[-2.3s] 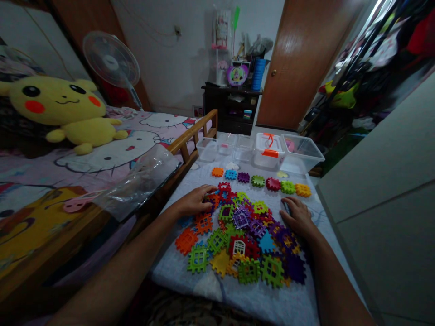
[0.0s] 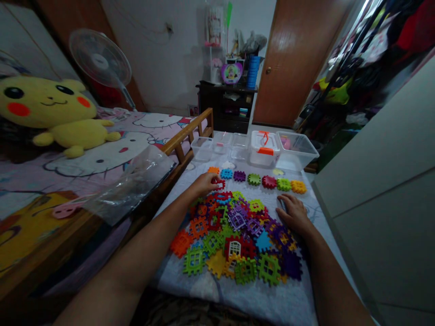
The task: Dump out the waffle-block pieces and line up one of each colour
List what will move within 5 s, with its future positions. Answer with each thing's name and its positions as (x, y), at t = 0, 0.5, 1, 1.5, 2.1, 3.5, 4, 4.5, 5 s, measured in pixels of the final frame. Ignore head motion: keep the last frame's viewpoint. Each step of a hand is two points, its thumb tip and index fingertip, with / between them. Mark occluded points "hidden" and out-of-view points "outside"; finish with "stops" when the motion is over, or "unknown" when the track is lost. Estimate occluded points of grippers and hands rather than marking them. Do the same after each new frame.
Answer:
red window waffle block: (220, 185) (222, 194) (222, 194) (224, 194) (240, 203) (243, 201) (272, 177) (270, 180) (268, 179)
left hand: (217, 187)/(219, 185) (220, 200)/(219, 196) (218, 202)/(224, 190) (219, 201)/(227, 187) (234, 211)/(250, 181) (235, 210)/(244, 187) (209, 195)/(207, 185) (205, 194)/(203, 188) (204, 194)/(202, 189)
right hand: (279, 207)/(277, 198) (279, 207)/(277, 198) (279, 207)/(277, 198) (281, 207)/(278, 198) (243, 212)/(242, 186) (244, 211)/(240, 197) (271, 183)/(272, 174) (269, 189)/(270, 173) (267, 188)/(268, 178)

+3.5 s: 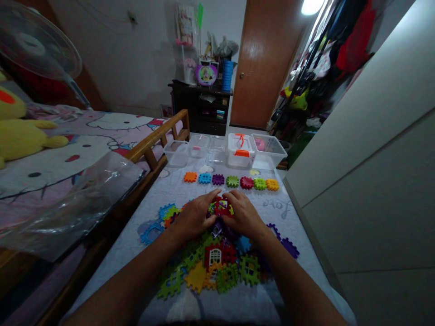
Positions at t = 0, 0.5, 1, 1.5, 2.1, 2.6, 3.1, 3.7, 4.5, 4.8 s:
red window waffle block: (222, 206) (249, 178) (248, 181) stops
dark purple window waffle block: (217, 231) (217, 231) (217, 231) (217, 231) (217, 231) (217, 231) (218, 224) (208, 210) (204, 207) (178, 182)
left hand: (214, 216)/(222, 192) (186, 204)/(184, 193) (182, 203)/(179, 196) (180, 203)/(178, 197) (179, 204)/(179, 198) (187, 203)/(191, 193) (208, 229)/(224, 227) (207, 211)/(214, 201) (206, 218)/(211, 200) (181, 191)/(182, 178)
right hand: (223, 216)/(219, 203) (249, 184)/(249, 175) (247, 190)/(247, 174) (245, 189)/(246, 180) (250, 211)/(246, 201) stops

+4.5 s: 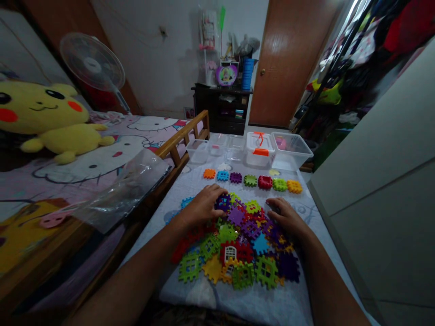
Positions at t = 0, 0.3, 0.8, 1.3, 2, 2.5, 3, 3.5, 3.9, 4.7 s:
dark purple window waffle block: (222, 203) (199, 178) (197, 174) stops
left hand: (223, 214)/(229, 197) (201, 186)/(202, 174) (195, 181)/(198, 172) (193, 178)/(199, 172) (195, 178)/(199, 168) (233, 218)/(242, 208) (234, 231)/(244, 216) (236, 205)/(245, 199) (235, 207)/(241, 203) (236, 209)/(245, 198)

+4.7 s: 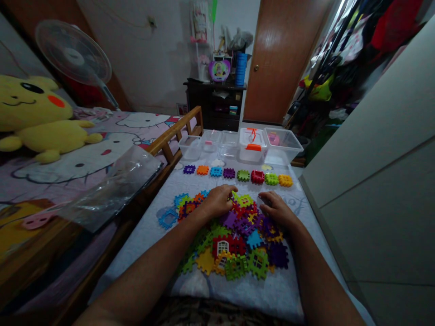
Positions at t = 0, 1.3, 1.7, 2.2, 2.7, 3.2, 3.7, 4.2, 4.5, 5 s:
purple solid waffle block: (229, 219) (229, 217) (229, 216) (227, 214) (228, 216) (217, 193) (222, 196) (223, 197) (225, 174) (230, 171)
left hand: (228, 204)/(237, 193) (224, 226)/(238, 214) (223, 226)/(240, 214) (225, 224)/(237, 207) (225, 226)/(239, 211) (217, 202)/(225, 183) (220, 205)/(227, 188) (219, 205)/(228, 186) (224, 182)/(231, 167) (228, 177)/(234, 165)

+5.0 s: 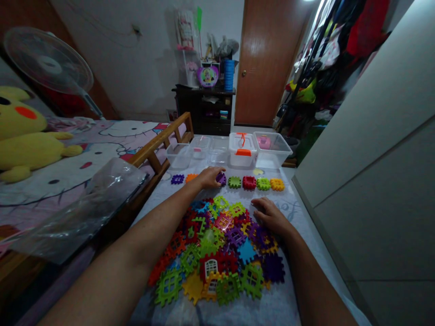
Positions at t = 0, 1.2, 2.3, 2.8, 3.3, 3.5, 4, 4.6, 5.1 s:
yellow triangular waffle block: (194, 287) (194, 287) (194, 287) (212, 285) (215, 269) (214, 268) hidden hidden hidden
left hand: (219, 185)/(225, 172) (215, 185)/(222, 168) (179, 232)/(179, 215) (217, 305)/(226, 259) (212, 272)/(222, 242) (209, 277)/(219, 242) (228, 320)/(240, 277) (224, 303)/(236, 262) (177, 238)/(174, 222)

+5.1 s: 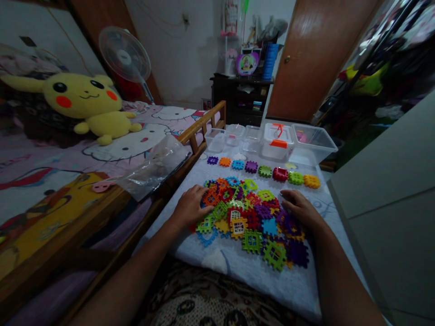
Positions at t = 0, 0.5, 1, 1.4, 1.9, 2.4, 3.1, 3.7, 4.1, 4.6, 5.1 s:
orange window waffle block: (211, 197) (211, 197) (211, 197) (211, 197) (211, 197) (211, 197) (225, 193) (230, 195) (231, 196) (241, 191) (241, 191)
left hand: (211, 206)/(210, 193) (211, 198)/(210, 196) (232, 202)/(230, 199) (193, 211)/(200, 203) (191, 218)/(199, 209) (212, 193)/(217, 192) (226, 196)/(233, 184) (230, 202)/(239, 187) (230, 203)/(240, 189) (241, 199)/(250, 182) (235, 200)/(244, 183)

